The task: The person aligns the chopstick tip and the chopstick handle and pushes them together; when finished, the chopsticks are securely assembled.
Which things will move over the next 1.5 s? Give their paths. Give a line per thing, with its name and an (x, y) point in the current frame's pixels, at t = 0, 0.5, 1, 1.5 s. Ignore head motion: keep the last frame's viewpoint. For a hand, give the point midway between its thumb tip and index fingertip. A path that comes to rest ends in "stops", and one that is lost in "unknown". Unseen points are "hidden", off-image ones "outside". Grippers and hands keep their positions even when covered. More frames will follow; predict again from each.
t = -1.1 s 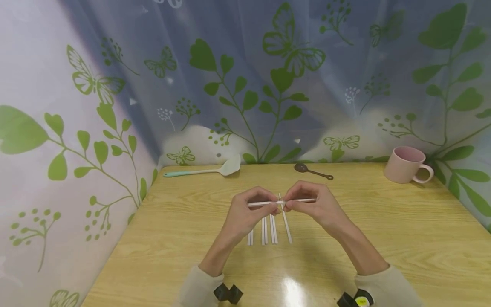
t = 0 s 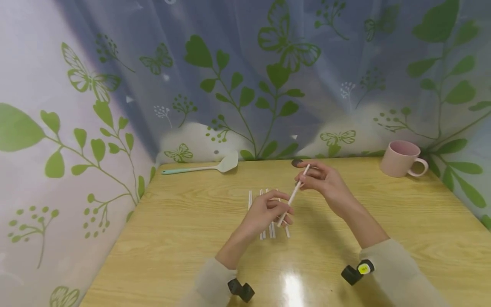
white chopstick: (294, 195) (296, 202) (294, 205) (293, 209)
left hand: (288, 200) (297, 206) (292, 205) (289, 201)
right hand: (296, 170) (288, 174) (287, 179) (288, 182)

